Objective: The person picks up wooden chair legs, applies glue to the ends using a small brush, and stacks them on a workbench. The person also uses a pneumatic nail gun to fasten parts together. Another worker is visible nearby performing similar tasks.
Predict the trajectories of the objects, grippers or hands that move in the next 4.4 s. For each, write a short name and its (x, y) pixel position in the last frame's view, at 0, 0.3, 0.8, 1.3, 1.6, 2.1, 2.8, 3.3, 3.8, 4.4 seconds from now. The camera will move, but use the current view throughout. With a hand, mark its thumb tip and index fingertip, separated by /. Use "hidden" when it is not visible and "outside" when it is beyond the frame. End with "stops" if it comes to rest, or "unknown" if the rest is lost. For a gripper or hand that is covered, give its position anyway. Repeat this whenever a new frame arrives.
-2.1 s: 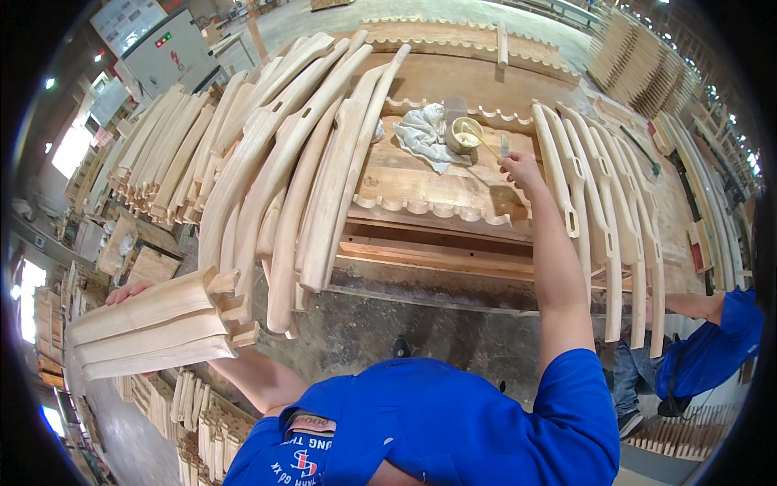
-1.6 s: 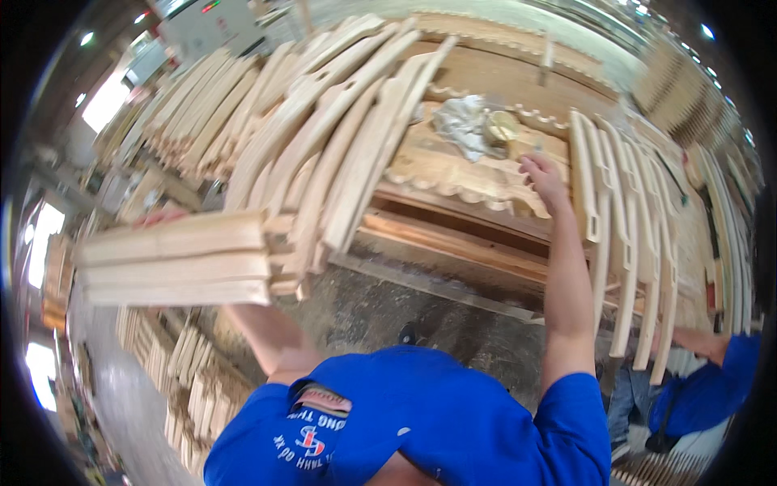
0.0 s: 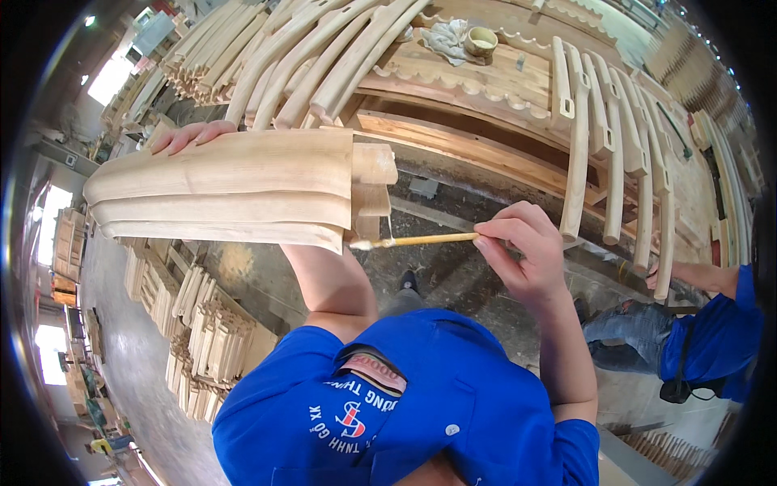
bundle of curved wooden slats: hidden hidden hidden hidden (216, 123) outside (281, 2) outside stops
thin yellow glue brush: (419, 241) (454, 193) (441, 210) (451, 203) (486, 122) (517, 36) (504, 52) (504, 60) outside outside
right hand: (482, 238)/(487, 230) (507, 206)/(509, 198) (489, 216)/(497, 207) (505, 206)/(512, 199) (536, 152)/(534, 151) (545, 48)/(543, 49) (522, 66)/(527, 66) (520, 71)/(523, 76) outside/(485, 2) (484, 2)/outside

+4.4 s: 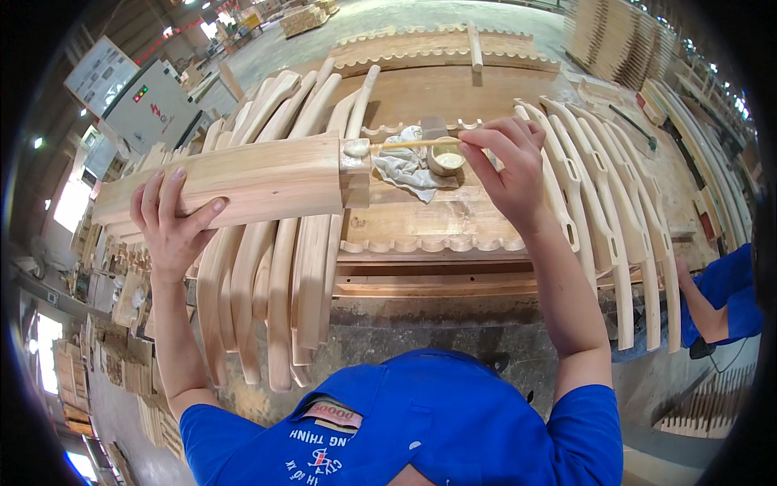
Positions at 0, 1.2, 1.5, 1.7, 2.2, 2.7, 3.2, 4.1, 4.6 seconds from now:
bundle of curved wooden slats: (231, 185) (238, 184) (236, 185) (236, 190) (236, 190) (268, 229) (269, 298) (355, 420) (366, 438)
thin yellow glue brush: (410, 145) (408, 170) (413, 176) (408, 185) (462, 158) (465, 153) (468, 155) (403, 296) (442, 330)
left hand: (212, 209)/(224, 194) (211, 216)/(215, 192) (210, 218)/(214, 194) (207, 219)/(211, 196) (195, 232)/(208, 179) (221, 293)/(237, 200) (226, 372)/(249, 314) (331, 454)/(355, 427) (346, 482)/(360, 440)
right hand: (465, 147)/(468, 141) (459, 173)/(463, 170) (460, 180)/(462, 176) (457, 187)/(458, 184) (491, 166)/(494, 161) (492, 147)/(491, 147) (485, 163)/(490, 168) (434, 254)/(451, 232) (465, 289)/(477, 268)

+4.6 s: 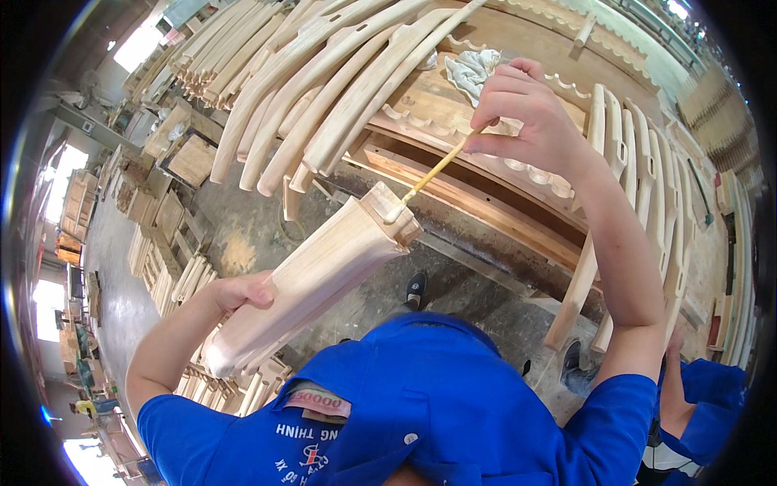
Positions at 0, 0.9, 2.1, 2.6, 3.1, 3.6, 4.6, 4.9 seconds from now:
bundle of curved wooden slats: (313, 277) (308, 273) (304, 277) (311, 274) (298, 262) (195, 136) (716, 292) (685, 284)
thin yellow glue brush: (433, 171) (437, 194) (442, 218) (454, 216) (520, 114) (532, 131) stops
left hand: (268, 303)/(309, 286) (253, 292)/(297, 288) (258, 279)/(302, 277) (267, 285)/(310, 284) (254, 274)/(298, 272) (148, 144)/(187, 128) (551, 165)/(520, 106) (346, 245)/(334, 216)
right hand: (471, 145)/(489, 130) (470, 178)/(489, 163) (490, 197)/(499, 196) (509, 210)/(509, 208) (553, 135)/(547, 129) (408, 76)/(425, 50) (717, 292)/(713, 271) (688, 283)/(675, 277)

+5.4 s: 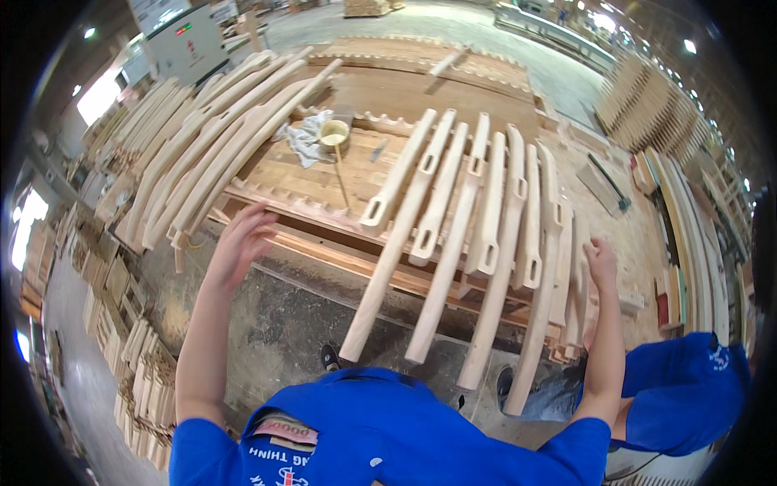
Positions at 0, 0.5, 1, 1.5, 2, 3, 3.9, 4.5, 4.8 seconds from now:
long curved wooden chair leg: (509, 243) (509, 243) (494, 233) (488, 217) (215, 218) (135, 370) (141, 329) (133, 346) (134, 348)
red-handled pneumatic air gun: hidden hidden hidden hidden hidden (144, 211) (146, 252) (148, 333) (146, 338)
left hand: (257, 216)/(267, 202) (288, 142)/(296, 142) (301, 207)/(303, 206) (300, 205)/(300, 201) (170, 304)/(201, 247) (170, 429)/(161, 431) (147, 368)/(143, 368) (143, 373)/(142, 375) (144, 375)/(142, 376)
right hand: (585, 240)/(593, 235) (417, 190)/(427, 184) (450, 359)/(487, 337) (446, 364)/(468, 327) (256, 387)/(245, 324) (138, 241)/(143, 231) (150, 260)/(154, 255) (155, 340)/(166, 343) (155, 346)/(166, 347)

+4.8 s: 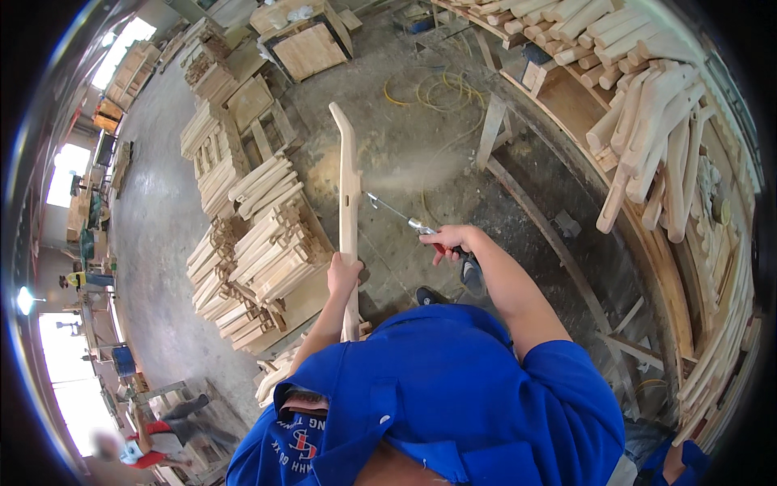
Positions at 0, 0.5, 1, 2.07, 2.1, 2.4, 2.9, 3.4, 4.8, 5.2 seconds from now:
long curved wooden chair leg: (348, 213) (352, 214) (346, 216) (462, 278) (463, 276) (478, 298) (531, 319) (563, 378) (714, 395) (715, 370)
red-handled pneumatic air gun: (424, 230) (418, 233) (449, 253) (522, 323) (525, 325) (525, 366) (569, 433) (594, 424) (587, 441) (586, 449)
left hand: (360, 265)/(348, 261) (362, 264)/(351, 260) (351, 273)/(336, 262) (428, 327)/(420, 301) (426, 325)/(419, 295) (422, 326)/(432, 290) (478, 352)/(490, 325) (517, 392)/(532, 369) (704, 403)/(703, 396) (708, 380)/(700, 378)
right hand: (420, 238)/(438, 247) (414, 241)/(419, 255) (452, 269)/(456, 260) (514, 327)/(521, 329) (514, 327)/(521, 329) (514, 371)/(521, 365) (561, 426)/(559, 427) (582, 418)/(578, 420) (578, 431)/(575, 431) (580, 440)/(576, 440)

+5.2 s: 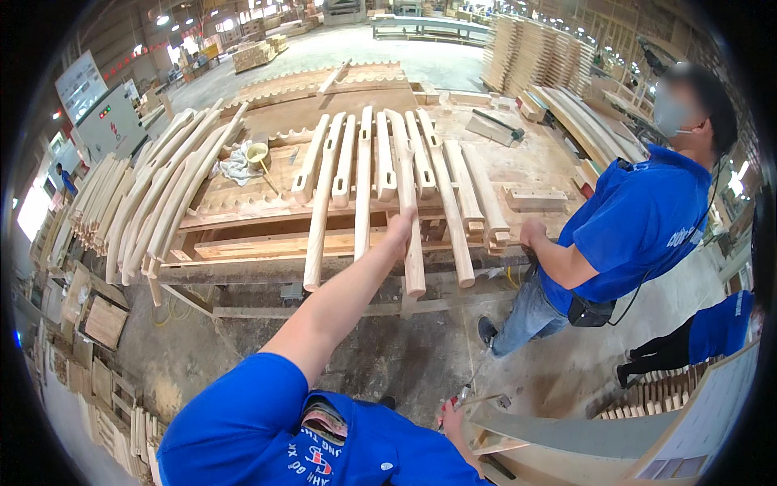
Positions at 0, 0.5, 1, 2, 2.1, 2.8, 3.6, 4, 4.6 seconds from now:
long curved wooden chair leg: (407, 188) (389, 170) stops
red-handled pneumatic air gun: (460, 397) (511, 236) (456, 155) (330, 177) (289, 188) (211, 198) (210, 164) (216, 161) (205, 170)
long curved wooden chair leg: (185, 185) (185, 185) (185, 185) (185, 185) (185, 185) (180, 195) (202, 176) (204, 185) (214, 187)
left hand: (419, 202)/(421, 215) (420, 271)/(400, 236) (279, 413)/(267, 396) (268, 441)/(261, 428) (257, 440)/(251, 428) (164, 245)/(157, 238) (181, 228)/(176, 219) (190, 246)/(185, 235) (206, 268)/(193, 246)
right hand: (448, 398)/(447, 402) (515, 246)/(518, 239) (465, 161)/(470, 166) (335, 185)/(340, 197) (295, 194)/(299, 205) (213, 198)/(226, 206) (210, 164)/(223, 168) (209, 159)/(222, 166) (214, 173)/(223, 179)

